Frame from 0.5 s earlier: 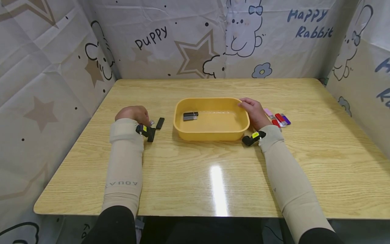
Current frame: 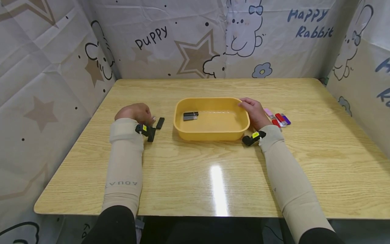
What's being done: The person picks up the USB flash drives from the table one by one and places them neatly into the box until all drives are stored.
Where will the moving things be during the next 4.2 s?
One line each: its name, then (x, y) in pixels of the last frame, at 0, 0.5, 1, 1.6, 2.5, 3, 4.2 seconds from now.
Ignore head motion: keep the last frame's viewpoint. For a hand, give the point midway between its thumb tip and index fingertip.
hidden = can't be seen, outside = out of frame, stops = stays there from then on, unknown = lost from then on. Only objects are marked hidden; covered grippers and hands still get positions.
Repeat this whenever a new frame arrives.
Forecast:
gray USB flash drive: (153, 119) (155, 114) (158, 109) (162, 104) (170, 100) (175, 99) (186, 105)
left hand: (149, 122) (152, 116) (154, 111) (160, 107) (167, 104) (172, 103) (184, 107)

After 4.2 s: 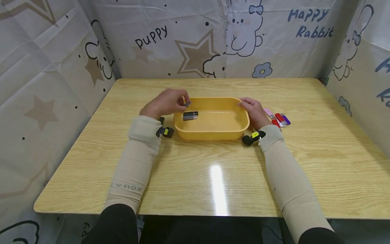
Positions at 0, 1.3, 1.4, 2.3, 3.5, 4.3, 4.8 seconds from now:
gray USB flash drive: (186, 104) (193, 115) (193, 116) (193, 121) stops
left hand: (184, 107) (189, 118) (189, 118) (189, 122) stops

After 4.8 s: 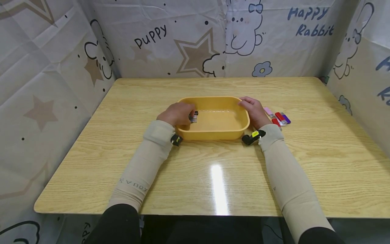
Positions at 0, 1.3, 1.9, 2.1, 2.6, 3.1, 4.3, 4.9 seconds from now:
left hand: (187, 121) (177, 105) (163, 106) (160, 110) (158, 116) (157, 118) (161, 121) (163, 119)

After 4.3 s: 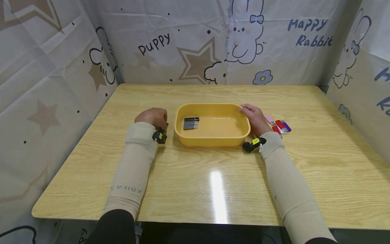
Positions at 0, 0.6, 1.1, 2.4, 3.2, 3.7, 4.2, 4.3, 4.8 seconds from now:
black USB flash drive: (165, 127) (167, 126) (165, 119) (184, 109) (190, 113) (190, 114) (194, 118) (195, 119) (195, 122)
left hand: (163, 126) (164, 124) (164, 118) (181, 111) (187, 114) (188, 115) (191, 119) (192, 121) (192, 124)

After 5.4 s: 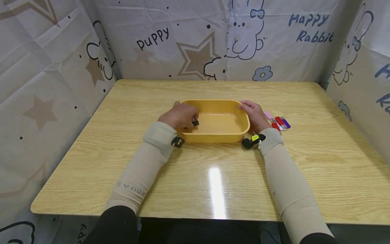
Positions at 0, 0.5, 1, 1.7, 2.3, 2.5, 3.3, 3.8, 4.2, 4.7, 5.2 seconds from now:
left hand: (191, 125) (190, 126) (189, 127) (186, 127) (187, 127) (187, 127) (187, 126) (187, 124) (187, 118) (183, 113) (174, 112)

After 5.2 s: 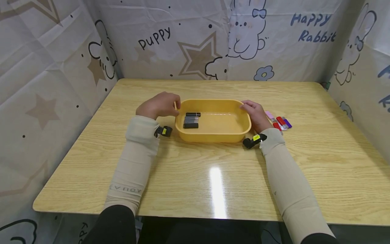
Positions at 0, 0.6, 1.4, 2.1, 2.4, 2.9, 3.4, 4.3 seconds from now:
black USB flash drive: (153, 132) (153, 132) (153, 132) (156, 136) (159, 135) (158, 134) (160, 128) (168, 114)
left hand: (175, 112) (166, 113) (151, 126) (153, 131) (154, 132) (153, 133) (153, 131) (167, 112)

